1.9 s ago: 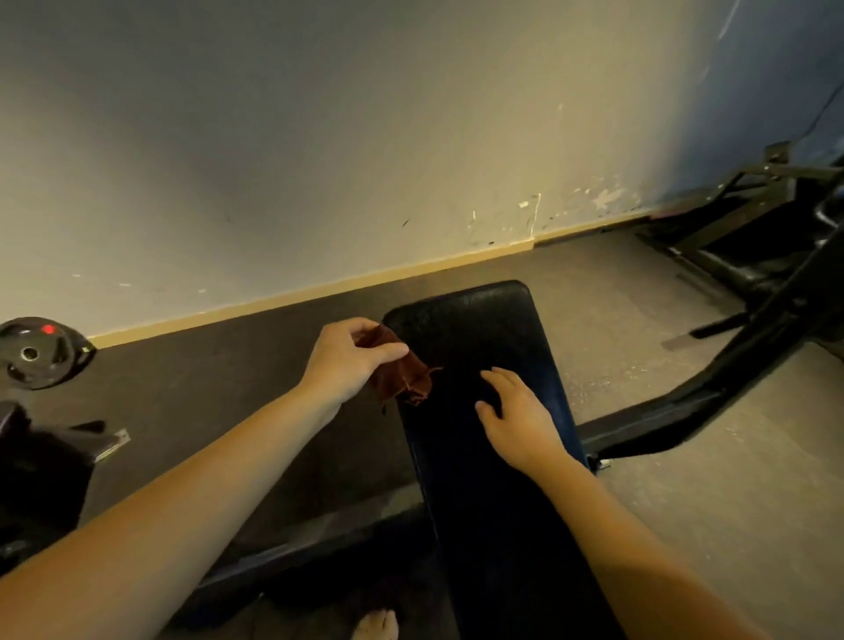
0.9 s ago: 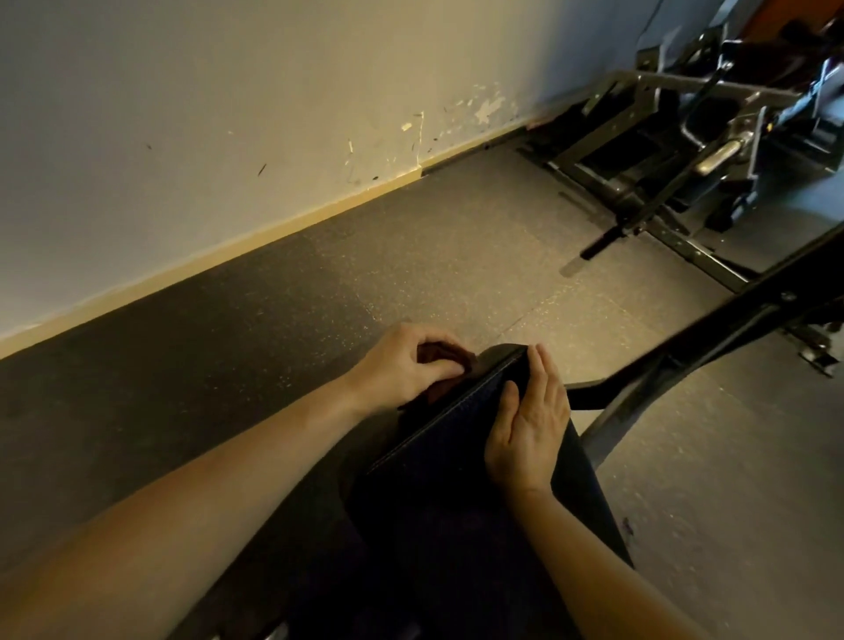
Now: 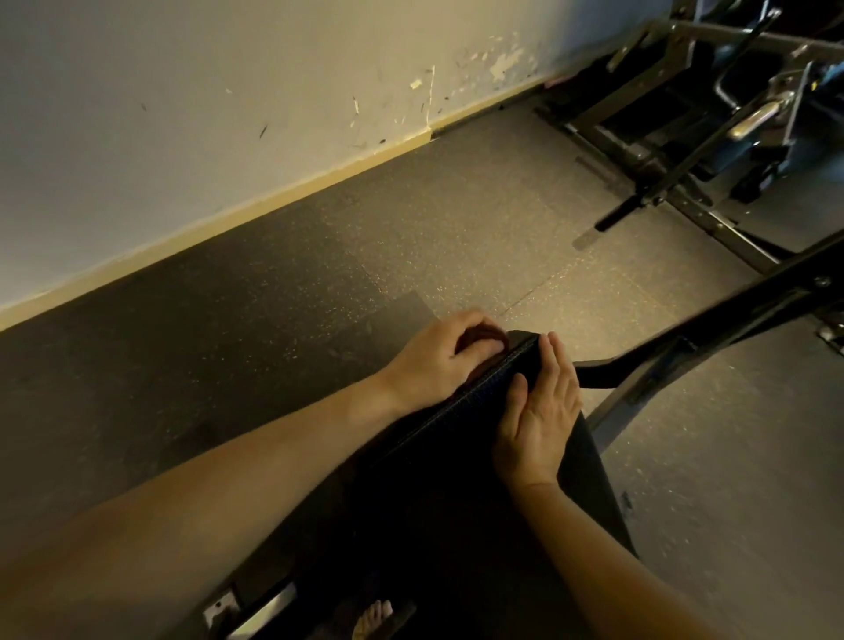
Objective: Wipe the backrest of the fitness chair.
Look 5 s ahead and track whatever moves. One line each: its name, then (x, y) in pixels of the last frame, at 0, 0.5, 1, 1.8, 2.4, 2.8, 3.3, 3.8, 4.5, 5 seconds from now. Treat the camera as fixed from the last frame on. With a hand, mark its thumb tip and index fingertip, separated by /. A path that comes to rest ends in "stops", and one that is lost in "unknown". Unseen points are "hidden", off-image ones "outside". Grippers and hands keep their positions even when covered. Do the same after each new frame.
reddish-brown cleaning cloth: (480, 343) (441, 362) (422, 392) (393, 411) (486, 372) (435, 399) (479, 321) (708, 407) (586, 398) (590, 399)
left hand: (490, 357)/(496, 354) (453, 378)/(461, 370) (446, 380)/(455, 380) (394, 427)/(414, 396) (475, 378)/(494, 352) (427, 414)/(449, 383) (491, 292)/(494, 298) (617, 353)/(597, 348) (570, 377)/(505, 328) (567, 376)/(504, 326)
right hand: (520, 371)/(545, 335) (520, 373)/(545, 337) (522, 372)/(545, 335) (520, 374)/(544, 337) (520, 373)/(544, 335) (518, 374)/(543, 335) (542, 364)/(545, 335) (741, 373)/(723, 364) (576, 391)/(563, 386) (585, 401)/(569, 393)

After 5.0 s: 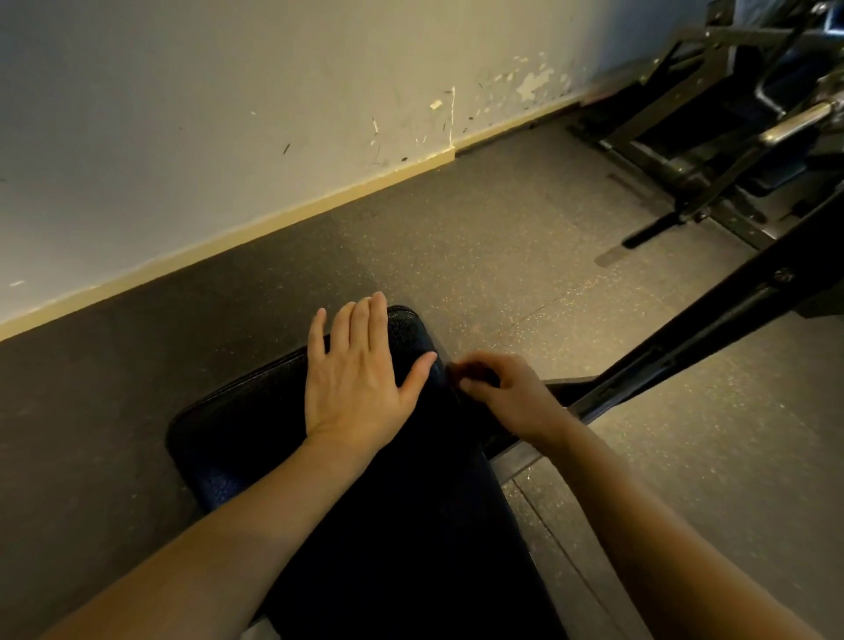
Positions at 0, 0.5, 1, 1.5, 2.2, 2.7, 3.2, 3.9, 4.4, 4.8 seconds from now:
reddish-brown cleaning cloth: (472, 383) (461, 377) (459, 358) (500, 436) (460, 362) (500, 453) (547, 521) (498, 445) (507, 451) (468, 378)
left hand: (426, 349)/(370, 296) (410, 351)/(370, 303) (440, 400)/(393, 358) stops
right hand: (465, 384)/(452, 376) (449, 362)/(441, 361) (448, 357)/(441, 350) (485, 433)/(481, 430) (449, 362)/(442, 358) (485, 448)/(476, 444) (533, 528)/(527, 528) (484, 444)/(476, 438) (489, 456)/(483, 453) (454, 370)/(447, 371)

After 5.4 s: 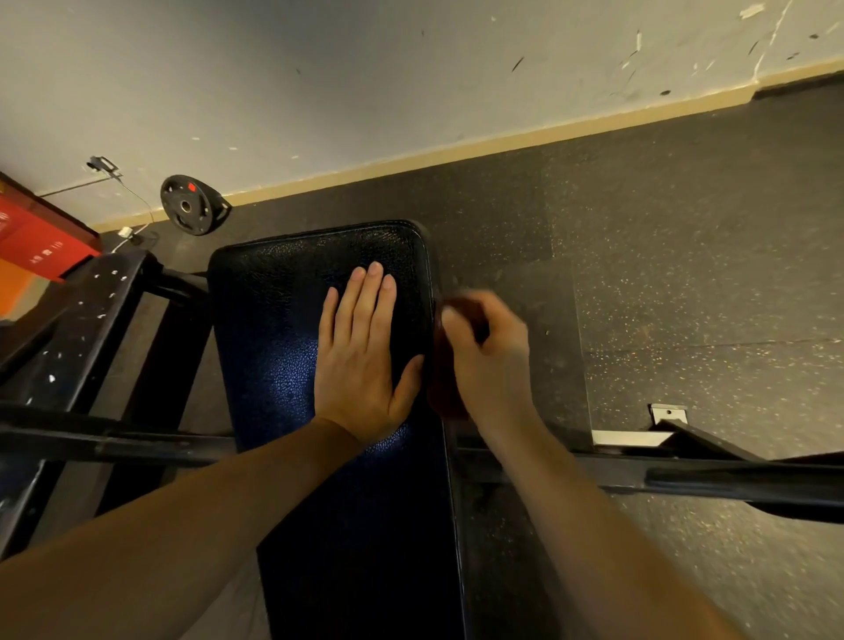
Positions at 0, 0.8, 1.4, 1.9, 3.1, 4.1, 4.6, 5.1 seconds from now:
reddish-brown cleaning cloth: (454, 354) (442, 273) (462, 367) (464, 473) (469, 473) outside outside outside
left hand: (418, 343)/(383, 276) (418, 344)/(382, 275) (409, 344)/(384, 276) (409, 342)/(382, 275) (437, 516)/(411, 450) (443, 520)/(411, 451) (443, 520)/(414, 453) (436, 599)/(424, 535)
right hand: (450, 311)/(441, 312) (450, 240)/(451, 239) (445, 372)/(455, 373) (451, 466)/(464, 468) (464, 477)/(464, 450) (479, 636)/(471, 616) outside outside

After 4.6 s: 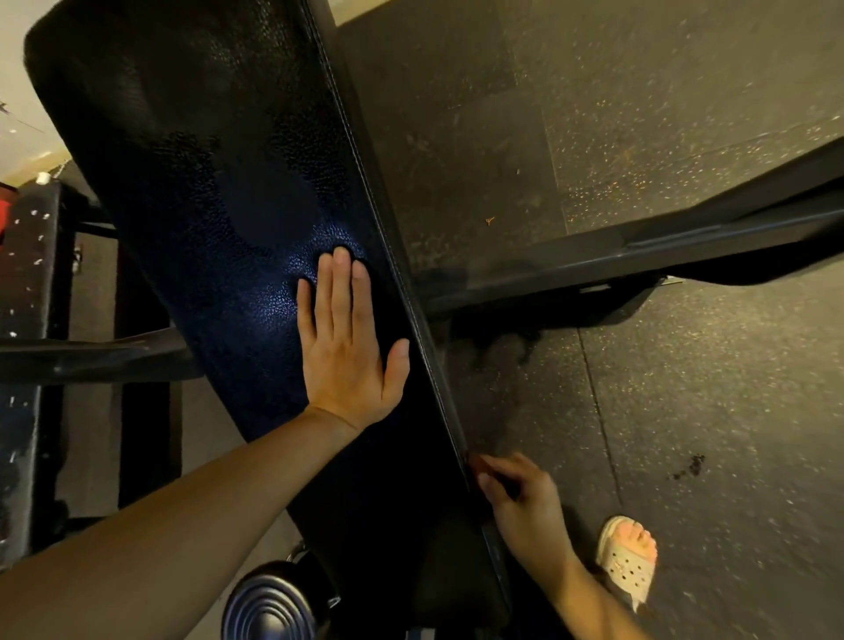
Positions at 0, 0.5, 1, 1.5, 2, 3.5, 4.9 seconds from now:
reddish-brown cleaning cloth: (487, 474) (480, 512) (492, 510) (489, 493) (477, 461) (488, 505) (525, 608)
left hand: (402, 327)/(354, 260) (410, 405)/(383, 344) (440, 421)/(392, 365) (440, 422)/(391, 366) (438, 423)/(391, 367) (453, 487)/(427, 435) (465, 515)/(438, 468)
right hand: (482, 471)/(468, 456) (481, 492)/(456, 493) (490, 500)/(477, 488) (483, 482)/(467, 469) (474, 461)/(466, 442) (489, 502)/(481, 481) (518, 596)/(515, 588)

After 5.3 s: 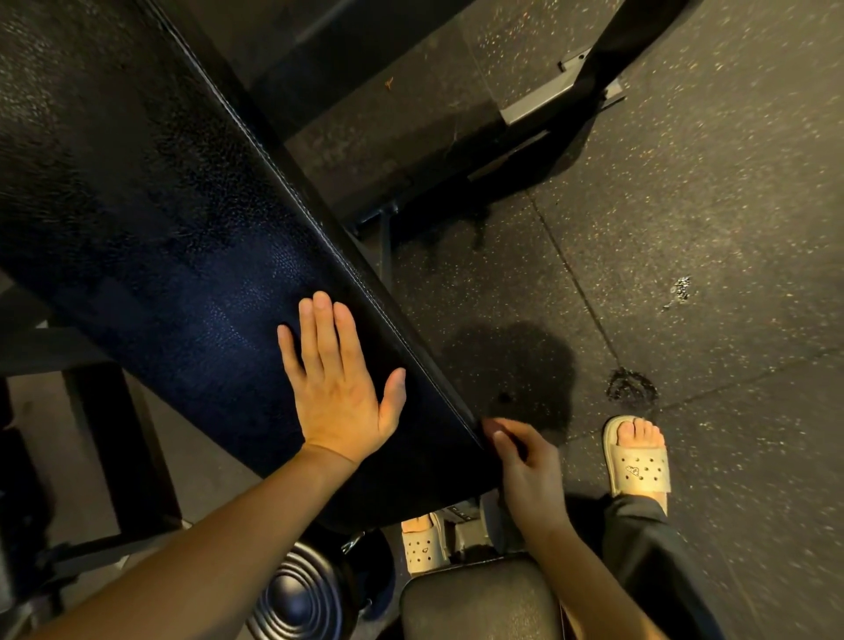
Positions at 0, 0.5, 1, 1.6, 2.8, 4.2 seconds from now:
reddish-brown cleaning cloth: (500, 438) (480, 406) (499, 445) (434, 346) (334, 223) (483, 449)
right hand: (493, 430)/(483, 421) (483, 390)/(466, 383) (507, 418)/(503, 431) (433, 332)/(434, 324) (313, 212)/(324, 190) (466, 428)/(471, 427)

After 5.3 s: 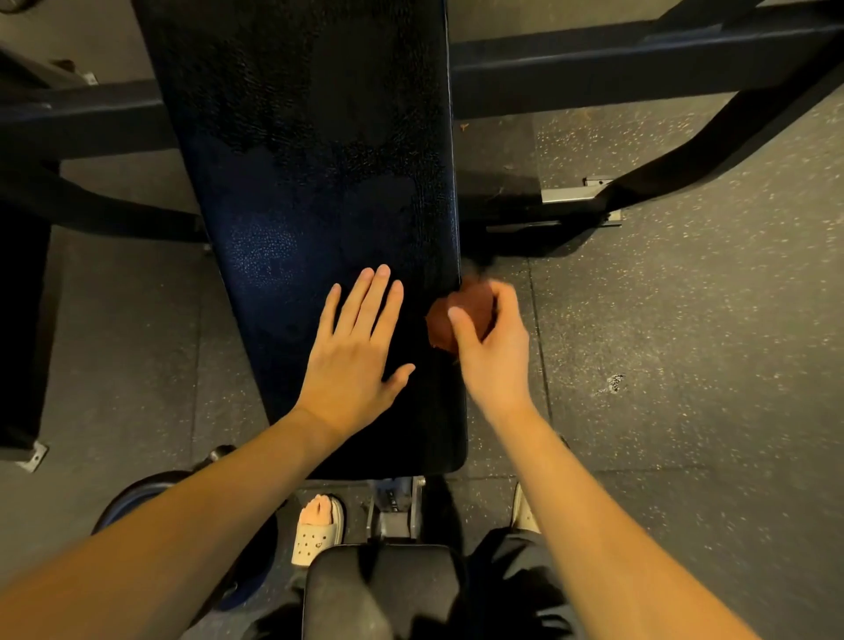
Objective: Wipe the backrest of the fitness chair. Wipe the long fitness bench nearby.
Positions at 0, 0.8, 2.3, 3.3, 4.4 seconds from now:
reddish-brown cleaning cloth: (460, 314) outside hidden outside outside
left hand: (406, 363)/(389, 281) outside unknown
right hand: (454, 310)/(469, 290) (10, 293)/outside unknown

